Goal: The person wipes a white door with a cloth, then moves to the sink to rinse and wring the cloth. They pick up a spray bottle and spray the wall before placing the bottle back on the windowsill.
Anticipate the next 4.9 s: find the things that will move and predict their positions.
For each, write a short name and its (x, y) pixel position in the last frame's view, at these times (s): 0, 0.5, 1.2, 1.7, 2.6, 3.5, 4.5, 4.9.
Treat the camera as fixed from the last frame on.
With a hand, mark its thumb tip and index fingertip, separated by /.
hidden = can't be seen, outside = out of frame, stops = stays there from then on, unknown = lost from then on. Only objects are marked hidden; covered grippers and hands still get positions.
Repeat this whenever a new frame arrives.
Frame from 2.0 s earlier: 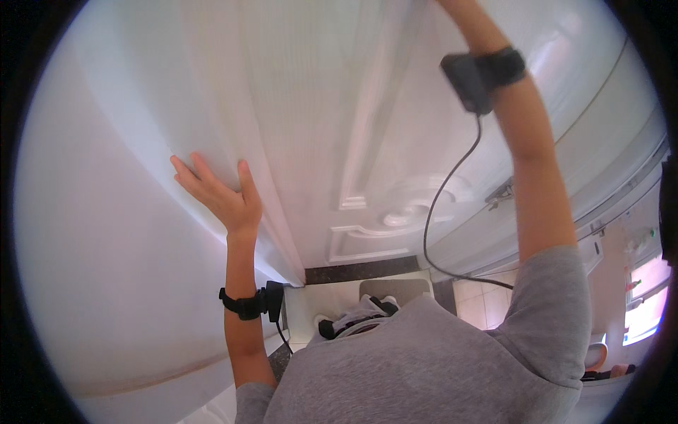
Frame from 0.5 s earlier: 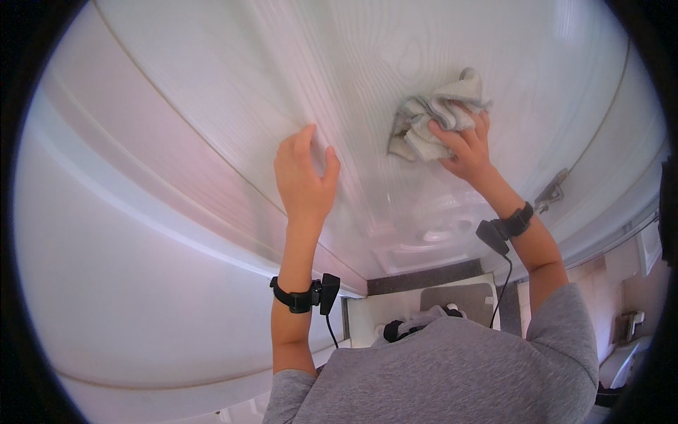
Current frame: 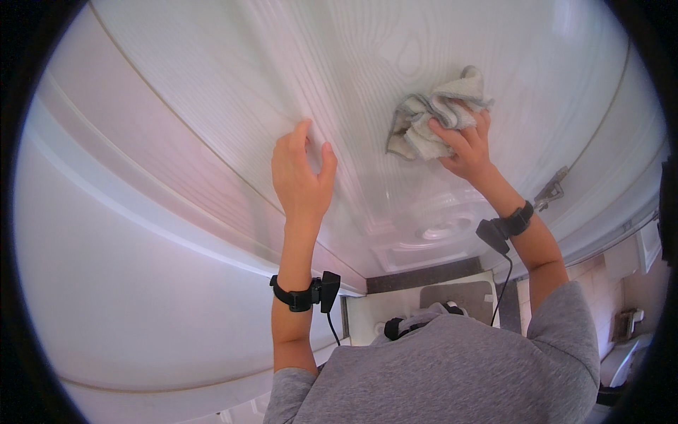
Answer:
grey-white cleaning cloth: (434, 117) (434, 117) outside (395, 179) (464, 187) (407, 196) (389, 186) (371, 205)
left hand: (327, 147)/(308, 122) (324, 147)/(308, 121) (319, 154)/(309, 150) (301, 156)/(274, 137) (274, 170)/(226, 171) (292, 172)/(259, 158) (350, 190)/(356, 162) (344, 190)/(355, 162)
right hand: (432, 141)/(428, 120) (430, 145)/(428, 122) outside (415, 192)/(399, 200) (465, 206)/(449, 194) (416, 218)/(398, 212) (378, 206)/(366, 195) (360, 225)/(345, 218)

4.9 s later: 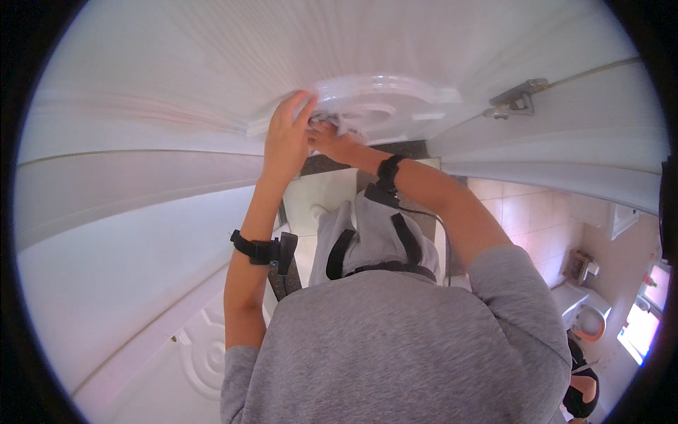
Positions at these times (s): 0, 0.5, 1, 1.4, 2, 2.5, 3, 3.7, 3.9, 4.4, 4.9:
grey-white cleaning cloth: (331, 125) (399, 119) (347, 129) (328, 137) (358, 133) (336, 141) (388, 146) outside (387, 19) (279, 105) (284, 135)
left hand: (300, 128)/(316, 98) (288, 130)/(305, 98) (294, 136)/(313, 102) (296, 137)/(315, 103) (293, 139)/(312, 104) (293, 141)/(313, 104) (294, 142)/(313, 107) (246, 158)/(249, 146) (222, 167)/(210, 162) (208, 170)/(184, 190) (215, 168)/(191, 184)
right hand: (316, 146)/(301, 137) (396, 132)/(390, 121) (363, 117)/(360, 116) (344, 123)/(340, 119) (359, 126)/(353, 119) (336, 126)/(322, 125) (391, 120)/(374, 125) (427, 1)/outside (347, 48)/(323, 28) (303, 121)/(290, 118) (292, 149)/(282, 148)

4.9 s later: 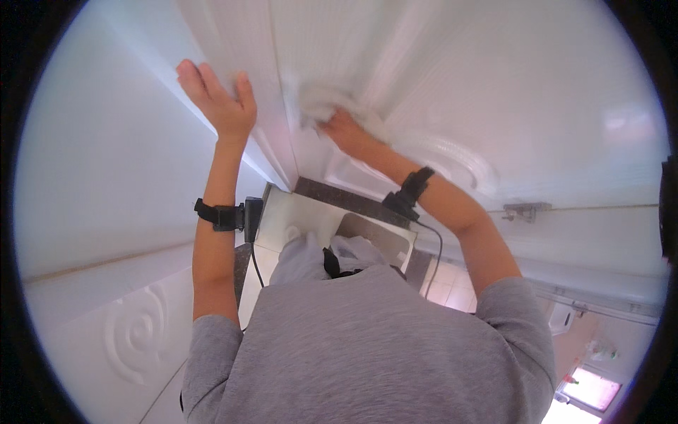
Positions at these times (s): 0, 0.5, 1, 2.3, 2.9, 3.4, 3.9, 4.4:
grey-white cleaning cloth: (334, 109) outside (314, 5) outside (290, 36) outside outside (291, 44)
left hand: (248, 72)/(205, 60) (279, 78)/(251, 54) (271, 92)/(287, 79) (192, 132)/(178, 114) (236, 80)/(235, 57) (279, 55)/(277, 23) (278, 57)/(257, 23) (278, 72)/(224, 41)

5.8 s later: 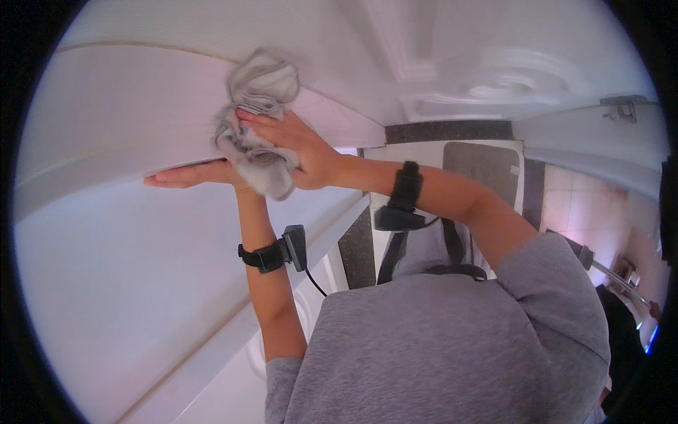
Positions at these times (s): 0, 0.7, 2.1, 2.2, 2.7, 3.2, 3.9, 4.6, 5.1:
grey-white cleaning cloth: (260, 125) (319, 111) outside (261, 10) (467, 147) (489, 176) (559, 211) (591, 208) (616, 197)
left hand: (232, 136)/(154, 176) (229, 138)/(158, 171) (201, 124)/(156, 115) (216, 112)/(168, 97) (319, 144)/(314, 127) (431, 160)/(430, 149) (557, 204)/(545, 196) (599, 203)/(597, 199) (623, 191)/(622, 189)
right hand: (285, 162)/(261, 121) (322, 122)/(315, 116) (189, 36)/outside (261, 59)/(246, 10) (467, 148)/(469, 154) (494, 170)/(487, 175) (571, 223)/(567, 207) (593, 224)/(590, 212) (616, 212)/(611, 200)

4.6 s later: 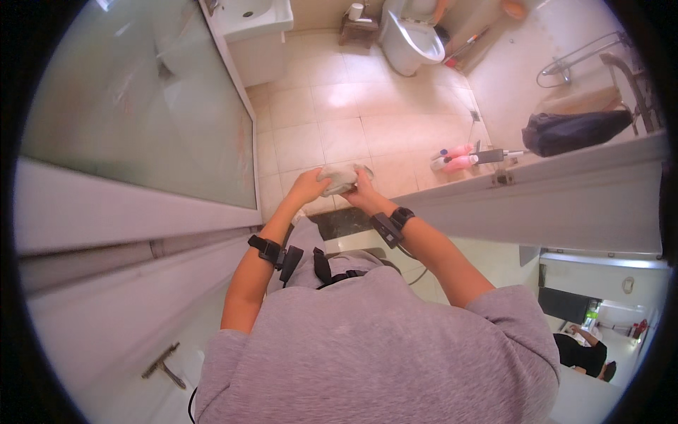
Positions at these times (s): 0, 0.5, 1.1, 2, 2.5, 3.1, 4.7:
grey-white cleaning cloth: (340, 180) (319, 124) (320, 52) outside outside (249, 17) (244, 27)
left hand: (332, 180)/(328, 176) (310, 121)/(307, 115) (323, 48)/(315, 49) outside outside (253, 14)/(252, 20) (238, 22)/(240, 19)
right hand: (357, 167)/(343, 169) (336, 118)/(324, 125) (324, 44)/(314, 55) outside outside outside (239, 18)/(242, 18)

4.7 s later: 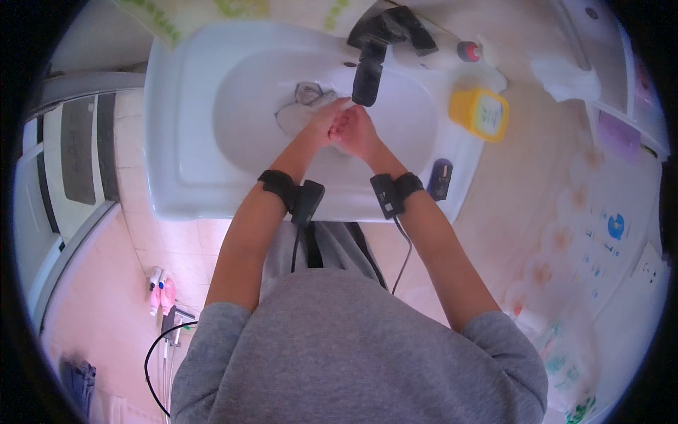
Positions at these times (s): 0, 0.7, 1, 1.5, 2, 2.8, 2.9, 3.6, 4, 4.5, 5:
grey-white cleaning cloth: (310, 111) (315, 124) (314, 139) (319, 134) (297, 122) (320, 130) (320, 130) (316, 117) (334, 139) (387, 144) (384, 145)
left hand: (340, 101)/(348, 107) (294, 105)/(290, 100) (311, 119)/(309, 116) (309, 114)/(310, 115) (326, 135)/(326, 130) (325, 122)/(317, 114) (326, 123)/(318, 118) (329, 125)/(327, 117) (360, 159)/(354, 146) (320, 133)/(310, 123) (236, 105)/(239, 96)
right hand: (343, 106)/(336, 112) (315, 127)/(321, 121) (317, 138)/(319, 132) (339, 117)/(332, 121) (334, 113)/(324, 122) (339, 117)/(342, 114) (338, 118)/(341, 115) (333, 129)/(338, 122) (356, 160)/(364, 152) (459, 167)/(457, 161) (528, 176)/(520, 160)

